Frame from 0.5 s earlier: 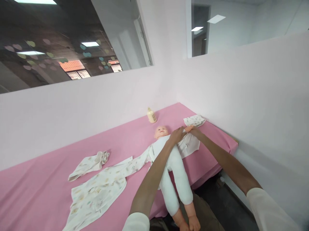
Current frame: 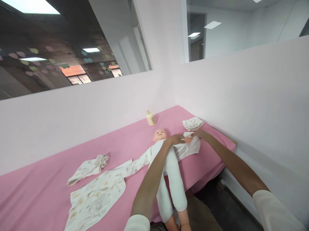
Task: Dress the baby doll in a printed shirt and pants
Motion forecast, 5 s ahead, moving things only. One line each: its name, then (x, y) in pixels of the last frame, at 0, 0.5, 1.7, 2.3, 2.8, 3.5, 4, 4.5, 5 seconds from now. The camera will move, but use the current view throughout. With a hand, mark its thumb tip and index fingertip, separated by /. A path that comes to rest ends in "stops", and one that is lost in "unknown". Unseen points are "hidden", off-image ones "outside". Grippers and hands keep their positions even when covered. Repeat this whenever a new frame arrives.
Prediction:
white printed baby shirt: (169, 149) (170, 148) (168, 156) (166, 153) (166, 152) (166, 153) (164, 153) (165, 151) (166, 150)
left hand: (185, 141)/(185, 140) (184, 140)/(183, 138) (161, 162)/(162, 158) (154, 149)/(155, 151) (160, 141)/(161, 143) (162, 144)/(164, 144) (161, 140)/(161, 146) (159, 155)/(160, 151) (161, 152)/(164, 152)

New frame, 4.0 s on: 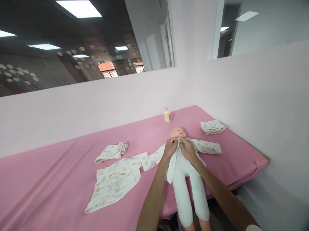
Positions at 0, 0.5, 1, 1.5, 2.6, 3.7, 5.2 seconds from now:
left hand: (178, 138)/(178, 144) (175, 153)/(176, 149) (177, 150)/(180, 150) (179, 152)/(183, 151) (180, 151)/(183, 151) (181, 148)/(183, 151) (185, 164)/(189, 165)
right hand: (181, 143)/(177, 139) (186, 152)/(183, 151) (187, 147)/(184, 147) (185, 151)/(181, 152) (186, 150)/(184, 151) (185, 155)/(181, 148) (190, 164)/(184, 161)

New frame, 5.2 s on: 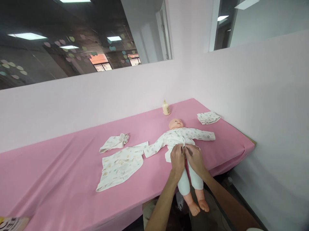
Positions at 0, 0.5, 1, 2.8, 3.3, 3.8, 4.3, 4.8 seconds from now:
baby doll: (182, 144) (182, 144) (182, 144) (177, 139) (169, 130) stops
white printed baby shirt: (181, 139) (180, 139) (180, 139) (176, 134) (169, 127) stops
white printed baby pants: (209, 117) (209, 117) (209, 117) (209, 117) (209, 117) (209, 117) (199, 109) (199, 140)
left hand: (182, 149)/(185, 150) (182, 149)/(186, 149) (181, 145)/(182, 150) (166, 134)/(165, 135) (160, 126)/(161, 128) (162, 128)/(163, 129) (168, 132)/(164, 128) (174, 146)/(174, 149)
right hand: (186, 148)/(181, 147) (186, 150)/(181, 148) (187, 151)/(182, 146) (184, 130)/(181, 133) (174, 120)/(173, 121) (185, 120)/(187, 122) (199, 108)/(198, 111) (231, 102)/(227, 100)

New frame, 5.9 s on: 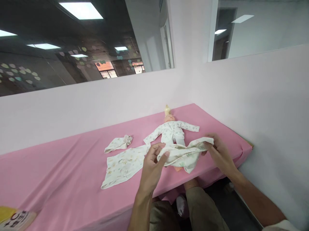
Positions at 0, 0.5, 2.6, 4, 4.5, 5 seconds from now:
white printed baby pants: (184, 155) (193, 170) (204, 168) (211, 188) (211, 181) (200, 195)
left hand: (170, 150)/(166, 147) (187, 153)/(184, 149) (171, 151)/(170, 152) (187, 169)/(192, 163) (216, 192)/(217, 178) (193, 196)/(203, 189)
right hand: (203, 141)/(201, 140) (196, 190)/(189, 166) unknown

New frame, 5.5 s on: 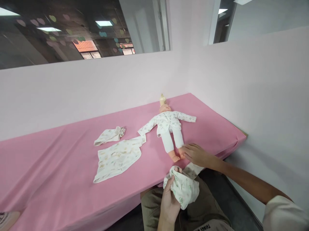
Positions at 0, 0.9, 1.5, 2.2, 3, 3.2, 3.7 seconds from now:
white printed baby pants: (184, 187) (181, 178) (181, 172) (180, 171) (176, 163) stops
left hand: (176, 177)/(176, 171) (172, 163)/(173, 162) (167, 153)/(168, 149) (173, 154)/(174, 151) (165, 150)/(161, 149) (166, 151)/(160, 149) (184, 150)/(178, 146)
right hand: (186, 155)/(182, 156) (174, 151)/(166, 152) (173, 163)/(177, 158) (176, 156)/(178, 155) (169, 142)/(167, 139) (174, 145)/(173, 140) (181, 182)/(177, 178)

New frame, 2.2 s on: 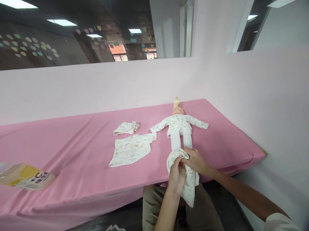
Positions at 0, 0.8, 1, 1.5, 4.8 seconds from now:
white printed baby pants: (186, 173) (182, 165) (182, 167) (182, 166) (193, 152)
left hand: (182, 155)/(182, 153) (174, 150)/(170, 149) (174, 151)/(169, 149) (192, 154)/(187, 148) unknown
right hand: (183, 158)/(186, 158) (178, 143)/(177, 140) (183, 147)/(182, 142) (185, 185)/(181, 180) (221, 144)/(217, 146)

